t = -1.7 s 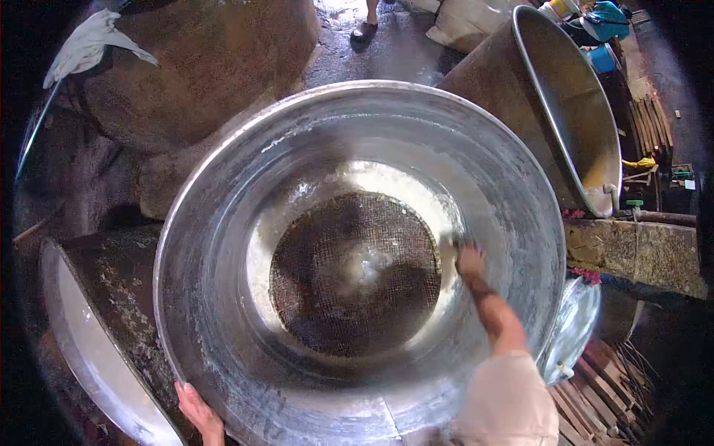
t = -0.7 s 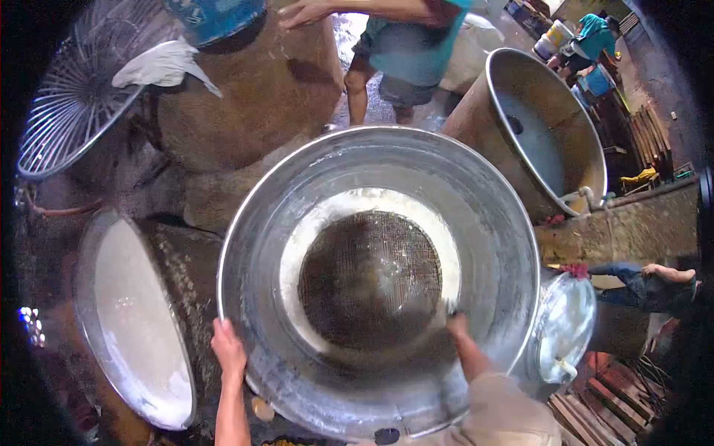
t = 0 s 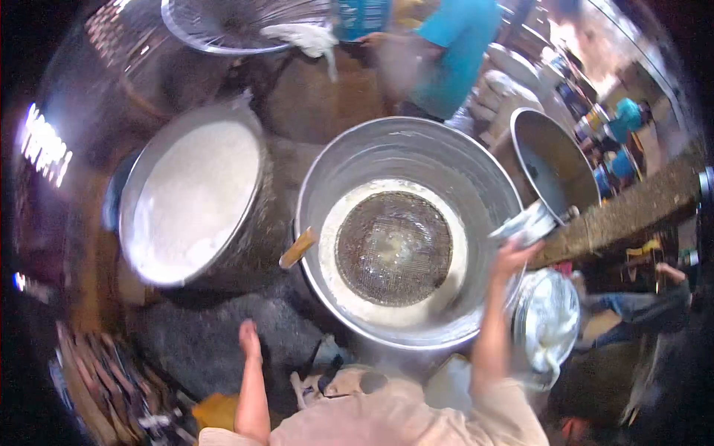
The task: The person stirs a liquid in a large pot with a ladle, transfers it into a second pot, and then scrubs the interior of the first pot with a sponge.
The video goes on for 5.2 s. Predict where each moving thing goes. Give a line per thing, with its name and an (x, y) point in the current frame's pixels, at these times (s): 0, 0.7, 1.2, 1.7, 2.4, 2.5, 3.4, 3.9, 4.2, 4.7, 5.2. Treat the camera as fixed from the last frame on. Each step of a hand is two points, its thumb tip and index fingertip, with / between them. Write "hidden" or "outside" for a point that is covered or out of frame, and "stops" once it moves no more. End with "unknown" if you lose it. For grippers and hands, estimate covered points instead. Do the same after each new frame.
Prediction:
grey rectangular scouring sponge: (524, 225) (268, 193) (93, 222) (63, 200) (56, 165) (57, 161) hidden hidden hidden hidden hidden
left hand: (250, 322)/(255, 324) (227, 418)/(233, 415) (142, 373)/(145, 371) (151, 374)/(156, 374) (96, 290)/(98, 290) (99, 294)/(101, 294) (85, 265)/(87, 265) (90, 226)/(93, 224) (118, 251)/(124, 248) (206, 306)/(213, 305) (269, 301)/(274, 296)
right hand: (500, 237)/(514, 230) (264, 200)/(275, 186) (90, 226)/(96, 208) (62, 200)/(64, 191) (57, 163)/(58, 154) (57, 159)/(58, 151) (65, 163)/(66, 152) (100, 167)/(108, 151) (148, 252)/(160, 241) (264, 332)/(281, 320) (286, 261)/(276, 236)

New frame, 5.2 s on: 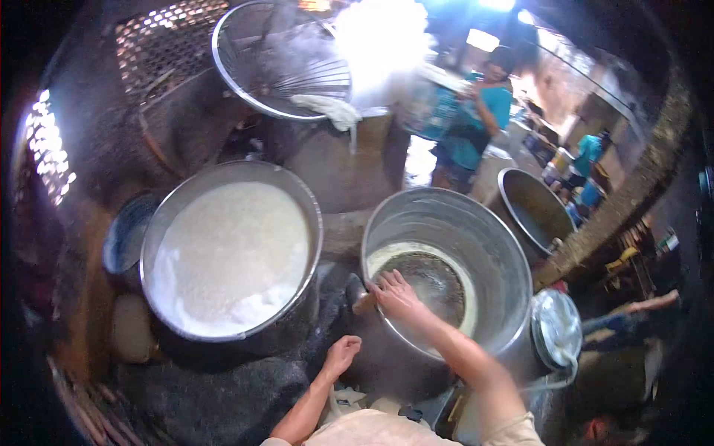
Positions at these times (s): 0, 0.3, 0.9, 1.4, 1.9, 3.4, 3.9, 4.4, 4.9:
large metal ladle with wooden handle: (359, 299) (362, 296) (420, 276) (441, 279) (413, 271) (241, 263) (327, 224) (378, 329) (381, 334)
left hand: (355, 342)/(356, 338) (315, 370)/(312, 367) (381, 327)/(378, 332) (392, 310)/(380, 324) (387, 318)/(380, 332) (316, 438)/(320, 436) (305, 437)/(302, 434) (347, 444)/(341, 441) (378, 382)/(366, 377)
right hand: (380, 301)/(372, 281) (365, 306)/(363, 300) (437, 302)/(440, 305) (459, 293)/(463, 292) (419, 303)/(420, 304) (262, 286)/(264, 290) (377, 241)/(378, 225) (395, 317)/(383, 313) (395, 309)/(386, 296)

